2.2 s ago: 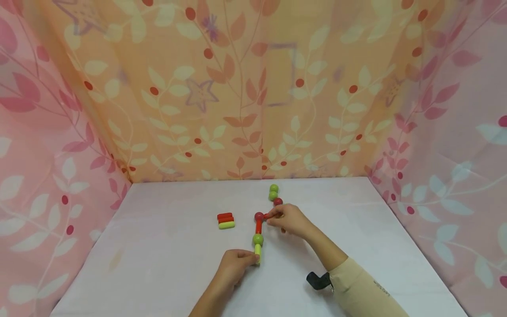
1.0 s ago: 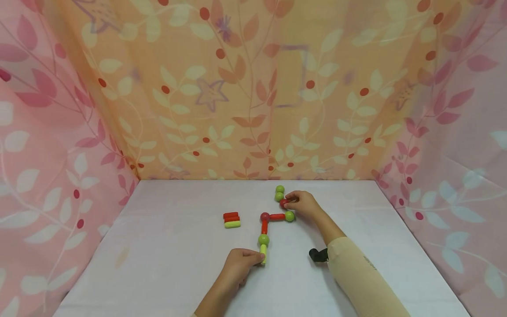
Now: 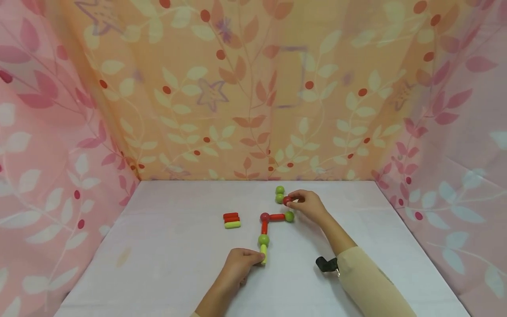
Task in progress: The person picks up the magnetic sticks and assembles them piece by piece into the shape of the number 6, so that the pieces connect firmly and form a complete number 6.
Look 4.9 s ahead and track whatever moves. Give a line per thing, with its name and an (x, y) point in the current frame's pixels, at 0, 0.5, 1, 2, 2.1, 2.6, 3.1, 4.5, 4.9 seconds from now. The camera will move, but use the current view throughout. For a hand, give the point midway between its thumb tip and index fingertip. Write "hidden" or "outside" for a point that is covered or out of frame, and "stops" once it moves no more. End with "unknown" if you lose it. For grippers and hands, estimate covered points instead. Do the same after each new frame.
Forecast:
red magnetic ball: (287, 201) (287, 219) (281, 242) (270, 255) stops
red and green stick-and-ball assembly: (264, 240) (264, 237) (265, 232) (267, 227) stops
left hand: (263, 260) (262, 257) (264, 250) (266, 244) (266, 244) (266, 243) (261, 241) (229, 229) (229, 229)
right hand: (287, 202) (287, 220) (281, 244) (271, 256) stops

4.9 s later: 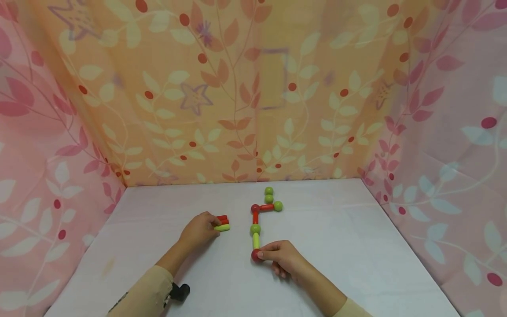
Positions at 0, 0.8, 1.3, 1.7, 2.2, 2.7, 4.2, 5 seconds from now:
yellow-green magnetic stick: (222, 228) (228, 240) (238, 268) (247, 273) (253, 274) stops
left hand: (218, 232) (224, 244) (233, 269) (244, 276) (250, 276) (247, 259) (252, 254) (252, 255)
right hand: (258, 256) (258, 256) (258, 256) (257, 254) (256, 254) (256, 254) (260, 262) (257, 278)

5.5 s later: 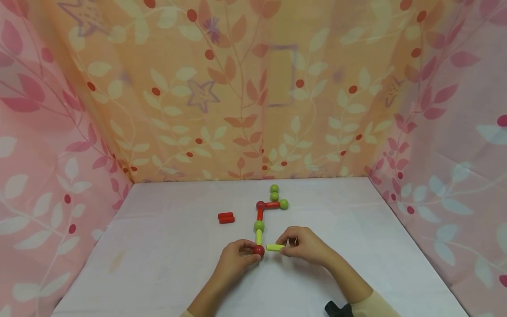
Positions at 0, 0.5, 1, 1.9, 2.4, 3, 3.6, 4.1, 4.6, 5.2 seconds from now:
yellow-green magnetic stick: (276, 247) (278, 229) (276, 228) (270, 230) stops
red magnetic stick: (225, 215) (225, 215) (225, 215) (225, 215) (225, 215) (225, 215) (225, 215) (225, 217) (225, 217) (235, 205)
right hand: (278, 251) (281, 232) (277, 229) (272, 230) (260, 207) (234, 200) (227, 211) (226, 215) (227, 216) (236, 205)

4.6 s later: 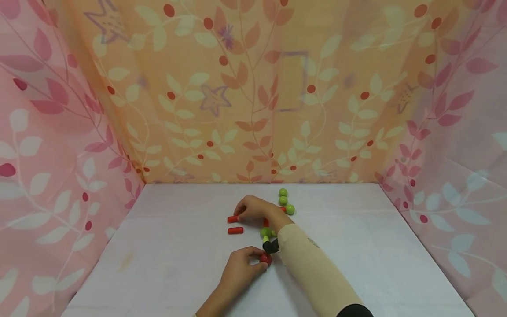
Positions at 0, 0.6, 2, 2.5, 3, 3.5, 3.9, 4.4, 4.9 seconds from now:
red magnetic stick: (234, 219) (245, 207) (282, 243) (284, 257) (280, 261) stops
left hand: (265, 261) (266, 262) (266, 262) (266, 262) (266, 262) (267, 262) (266, 260) (263, 242) (275, 231)
right hand: (235, 219) (246, 208) (284, 245) (286, 258) (282, 262) stops

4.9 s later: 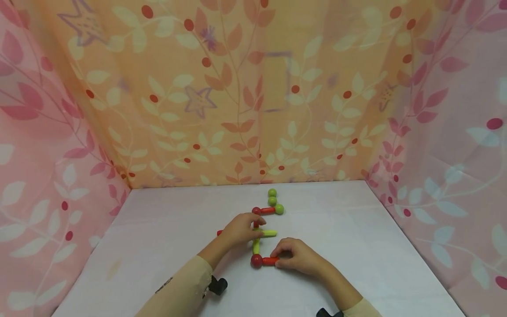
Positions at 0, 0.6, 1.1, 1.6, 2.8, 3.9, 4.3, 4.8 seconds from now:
green magnetic ball: (273, 201) (273, 201) (273, 201) (273, 201) (271, 202) (271, 201) (274, 207) (278, 219)
right hand: (273, 263) (273, 263) (273, 259) (278, 214) (270, 201) (269, 201) (273, 207) (277, 219)

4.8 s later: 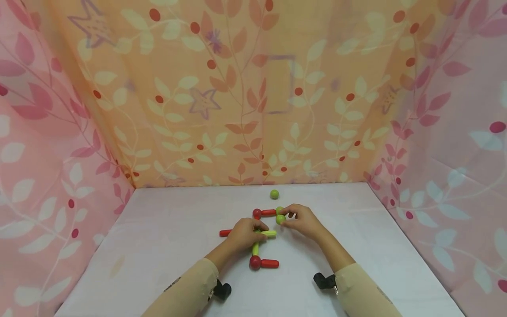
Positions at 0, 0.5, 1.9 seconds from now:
green magnetic ball: (280, 219) (283, 232) (282, 234)
right hand: (279, 220) (282, 231) (281, 234)

